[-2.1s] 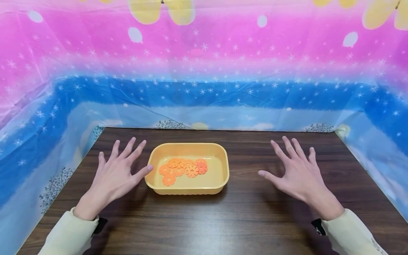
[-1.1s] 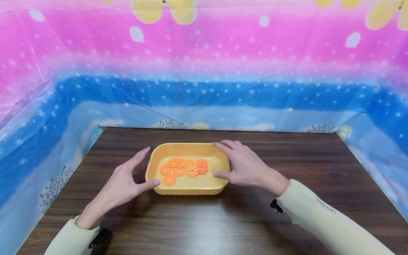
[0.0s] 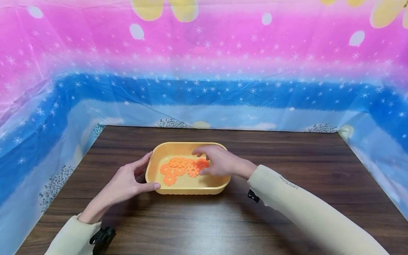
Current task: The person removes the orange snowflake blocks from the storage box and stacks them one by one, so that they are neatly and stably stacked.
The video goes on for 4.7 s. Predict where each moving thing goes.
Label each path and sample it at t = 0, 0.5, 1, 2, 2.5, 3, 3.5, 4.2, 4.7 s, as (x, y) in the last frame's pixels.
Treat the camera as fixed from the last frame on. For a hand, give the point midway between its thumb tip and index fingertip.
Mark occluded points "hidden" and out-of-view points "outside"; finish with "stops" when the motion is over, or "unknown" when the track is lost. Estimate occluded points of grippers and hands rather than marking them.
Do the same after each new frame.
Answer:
right hand: (192, 161) (191, 163) (190, 166) (189, 169) (190, 169) (191, 170) (189, 170) (189, 171) (188, 167)

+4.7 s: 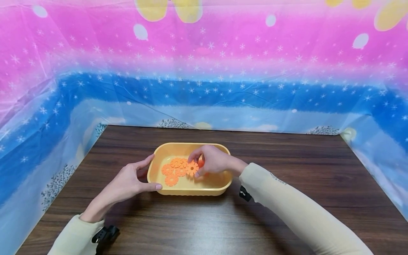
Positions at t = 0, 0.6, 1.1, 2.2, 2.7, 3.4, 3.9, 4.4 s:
light orange snowflake block: (192, 169) (201, 157) (219, 148) (255, 158) (257, 161) stops
right hand: (189, 168) (196, 156) (215, 148) (248, 157) (250, 160) stops

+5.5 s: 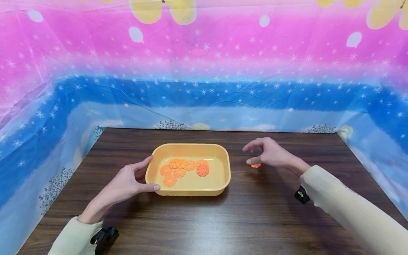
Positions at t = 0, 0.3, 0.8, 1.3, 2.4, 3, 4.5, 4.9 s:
dark orange snowflake block: (203, 170) (203, 170) (203, 170) (203, 170) (203, 170) (202, 170) (195, 173) (195, 173)
right hand: (239, 156) (231, 155) (217, 155) (205, 156) (197, 164) (197, 167) (192, 173) (193, 172)

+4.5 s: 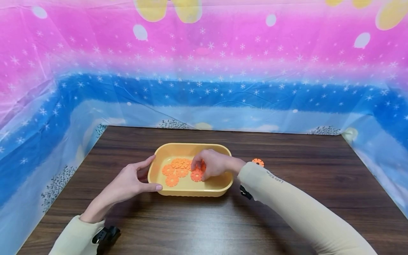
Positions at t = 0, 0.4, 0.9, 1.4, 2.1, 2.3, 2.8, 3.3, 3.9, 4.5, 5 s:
dark orange snowflake block: (198, 174) (198, 173) (199, 174) (198, 173) (201, 167) (202, 166) (208, 161) (226, 155) (250, 157) (260, 161) (259, 163)
right hand: (195, 173) (196, 173) (196, 173) (195, 173) (197, 167) (197, 166) (204, 161) (222, 155) (245, 156) (255, 160) (253, 162)

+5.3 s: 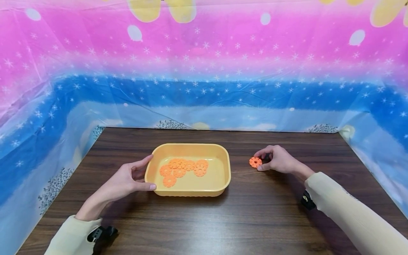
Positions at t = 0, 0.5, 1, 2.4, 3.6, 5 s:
right hand: (250, 161) (250, 161) (249, 161) (249, 161) (235, 152) (191, 169)

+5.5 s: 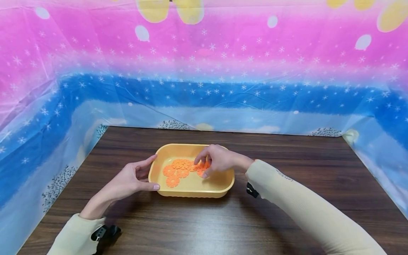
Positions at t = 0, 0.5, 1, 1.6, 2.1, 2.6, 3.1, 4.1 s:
orange snowflake block: (202, 171) (202, 171) (201, 174) (196, 175) (197, 175) (196, 174) (197, 170) (218, 160)
right hand: (196, 169) (198, 169) (196, 172) (193, 174) (194, 174) (193, 173) (195, 169) (215, 159)

